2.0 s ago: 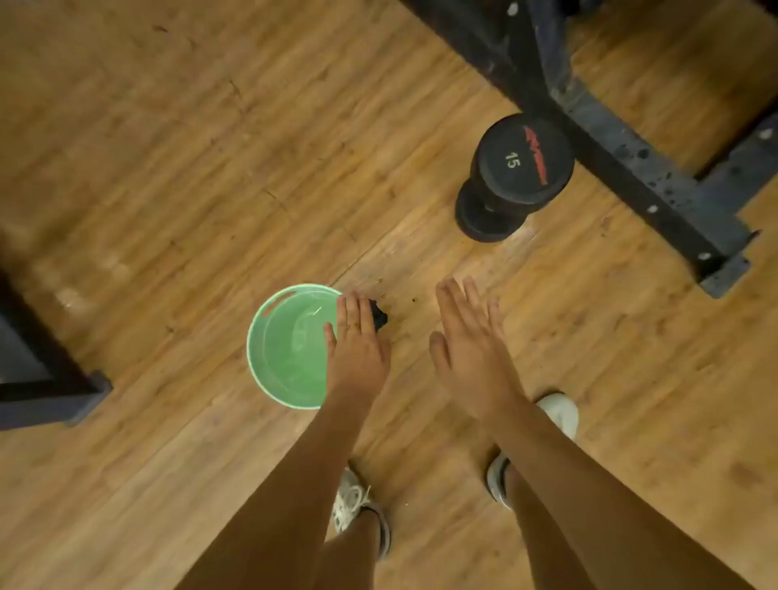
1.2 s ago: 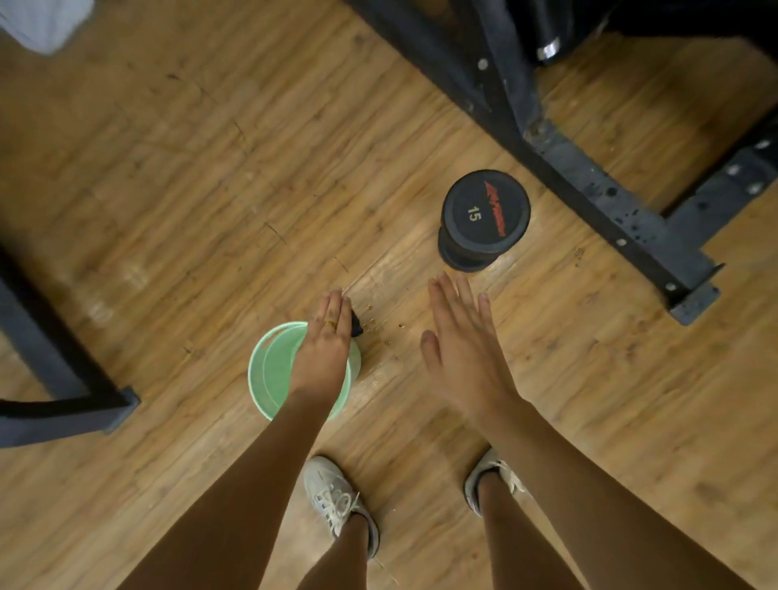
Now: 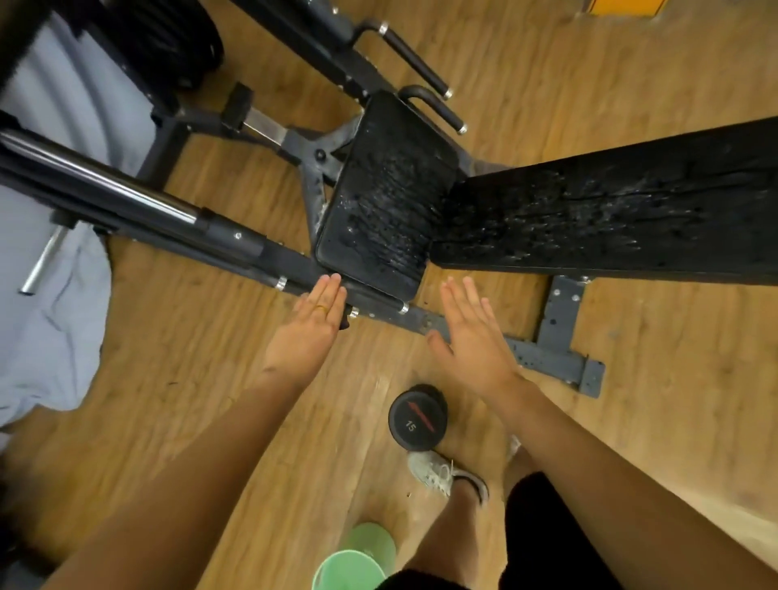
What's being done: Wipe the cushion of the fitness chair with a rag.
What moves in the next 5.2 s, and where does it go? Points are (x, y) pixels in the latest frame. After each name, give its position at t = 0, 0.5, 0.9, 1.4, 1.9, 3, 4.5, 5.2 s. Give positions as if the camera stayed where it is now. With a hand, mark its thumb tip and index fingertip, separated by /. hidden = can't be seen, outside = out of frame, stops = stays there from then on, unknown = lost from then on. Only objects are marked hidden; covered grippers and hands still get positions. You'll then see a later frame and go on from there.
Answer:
small dark grey rag: (344, 320) (346, 252) (347, 217) (348, 186) (347, 190) (345, 183) hidden hidden
left hand: (303, 327)/(340, 278) (342, 210)/(367, 170) (338, 173)/(364, 148) (325, 191)/(353, 169) (357, 194)/(358, 180) (355, 184)/(343, 180) (358, 165)/(360, 144) (380, 107)/(383, 88)
right hand: (434, 327)/(448, 279) (432, 208)/(446, 179) (405, 190)/(416, 166) (389, 207)/(405, 199) stops

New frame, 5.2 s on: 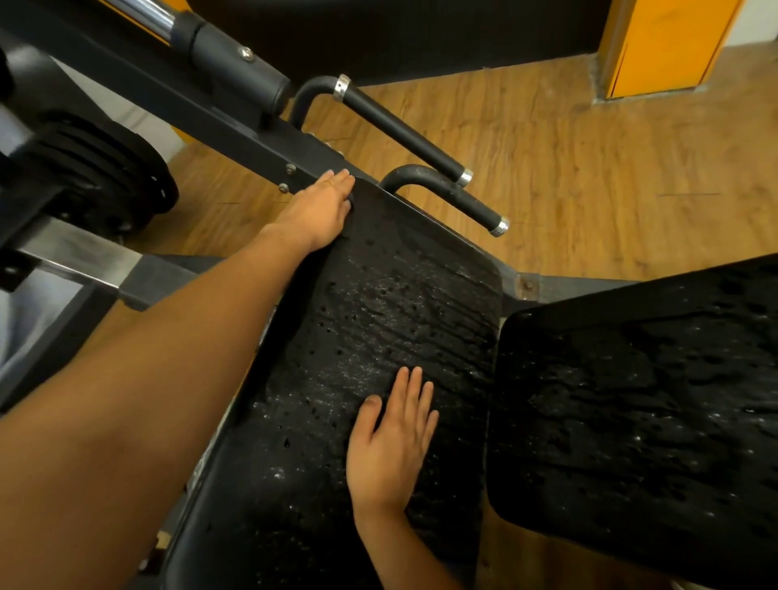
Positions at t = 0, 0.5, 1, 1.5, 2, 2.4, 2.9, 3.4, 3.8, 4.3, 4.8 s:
small dark grey rag: hidden hidden hidden (348, 200) (316, 263) (299, 307) (287, 330) (255, 414) (256, 403) (238, 455) hidden
left hand: (345, 201)/(349, 172) (346, 197)/(352, 171) (347, 198)/(353, 173) (345, 199)/(351, 176) (314, 268)/(317, 232) (293, 317)/(299, 273) (281, 342)/(283, 291) (250, 418)/(256, 357) (251, 416)/(255, 353) (229, 465)/(231, 397) (175, 586)/(211, 505)

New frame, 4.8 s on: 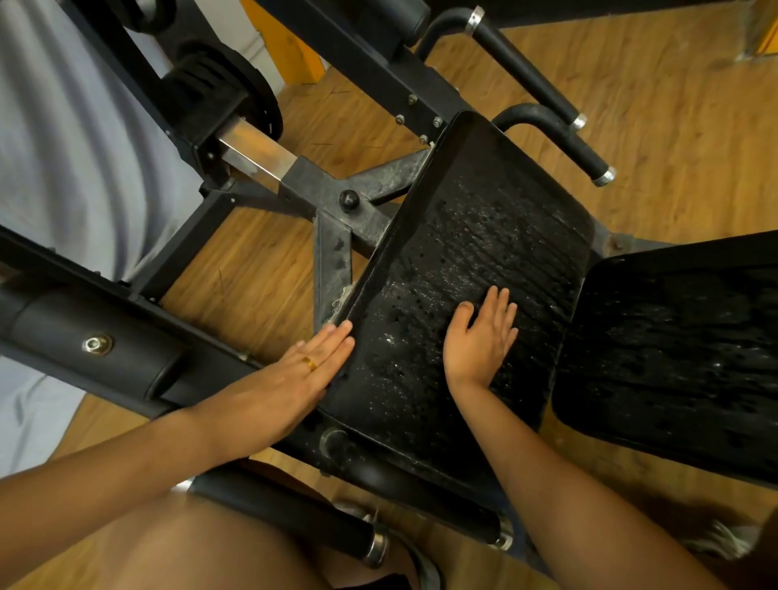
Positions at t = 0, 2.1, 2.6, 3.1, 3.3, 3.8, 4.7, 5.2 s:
small dark grey rag: hidden hidden hidden hidden hidden (446, 418) (481, 441) (478, 448)
right hand: (473, 304)/(500, 290) (480, 339)/(494, 301) (489, 355)/(497, 312) (507, 361)/(508, 320) (517, 388)/(517, 354) (467, 411)/(495, 391) (471, 446)/(510, 432) (480, 465)/(480, 410)

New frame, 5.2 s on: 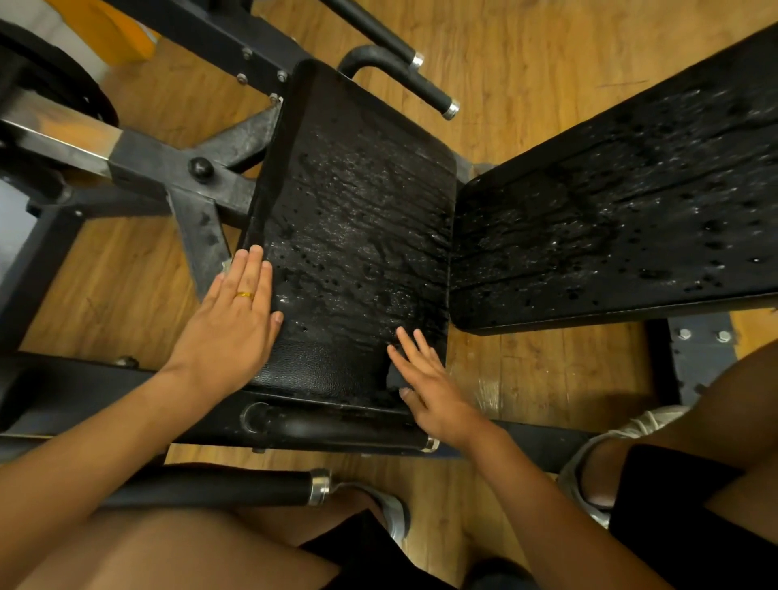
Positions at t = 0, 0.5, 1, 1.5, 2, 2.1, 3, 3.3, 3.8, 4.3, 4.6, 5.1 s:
small dark grey rag: (396, 376) (406, 353) (409, 353) (410, 298) (414, 272) (412, 284) (418, 240) (418, 238) (417, 205) (421, 203) (416, 208) hidden
left hand: (276, 306)/(256, 260) (288, 308)/(258, 261) (289, 307)/(259, 260) (289, 307)/(259, 262) (288, 305)/(261, 260) (287, 306)/(261, 261) (288, 304)/(262, 260) (289, 303)/(263, 259) (290, 305)/(265, 259) (291, 307)/(268, 263) (304, 215)/(281, 169) (312, 205)/(289, 163)
right hand: (401, 389)/(390, 342) (400, 364)/(425, 338) (393, 363)/(413, 321) (413, 305)/(422, 279) (416, 277)/(429, 252) (412, 295)/(425, 268) (421, 244)/(433, 219) (419, 251)/(429, 226) (424, 210)/(434, 183) (426, 210)/(436, 187) (419, 211)/(422, 202) (421, 194)/(428, 181)

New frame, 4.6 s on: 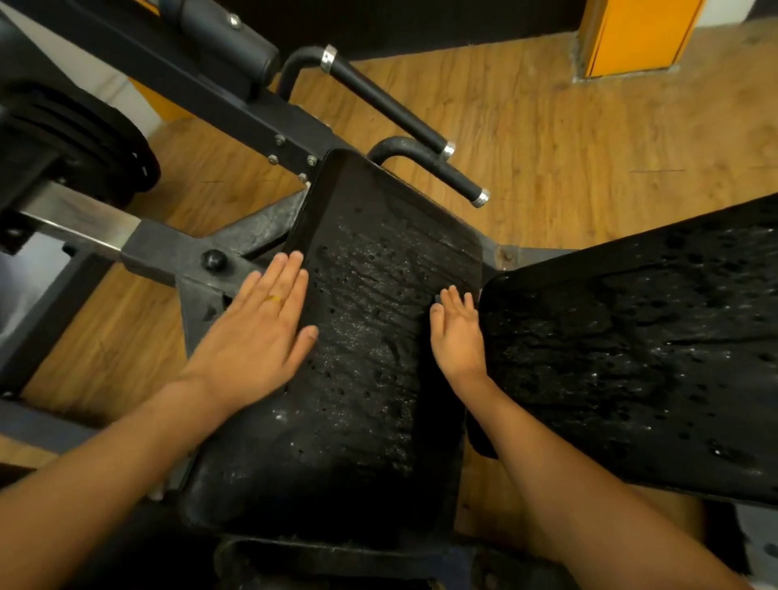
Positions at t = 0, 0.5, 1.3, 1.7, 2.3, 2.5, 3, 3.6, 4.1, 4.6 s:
small dark grey rag: (438, 299) hidden hidden (452, 251) (438, 232) (433, 226) (422, 210) (393, 199) (357, 172) (421, 211)
left hand: (314, 323)/(296, 268) (326, 304)/(307, 255) stops
right hand: (441, 305)/(445, 291) (444, 285)/(453, 269) (459, 235)/(463, 228) (454, 254)/(461, 242) (463, 239)/(474, 241) (449, 222)/(448, 227) (420, 213)/(420, 194) (398, 201)/(386, 172) (363, 177)/(352, 149) (424, 219)/(415, 192)

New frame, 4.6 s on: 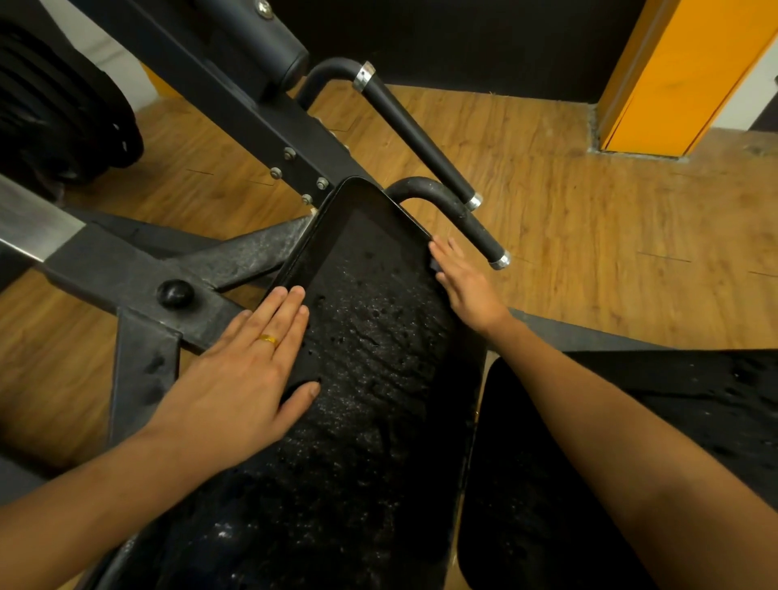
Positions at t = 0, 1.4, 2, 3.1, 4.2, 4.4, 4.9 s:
small dark grey rag: (435, 265) (465, 298) (461, 329) (465, 301) (438, 367) (448, 344) (431, 387)
right hand: (437, 275)/(432, 243) (465, 298)/(468, 286) (465, 335)/(476, 318) (468, 305)/(475, 284) (439, 378)/(451, 354) (451, 351)/(463, 331) (431, 396)/(446, 372)

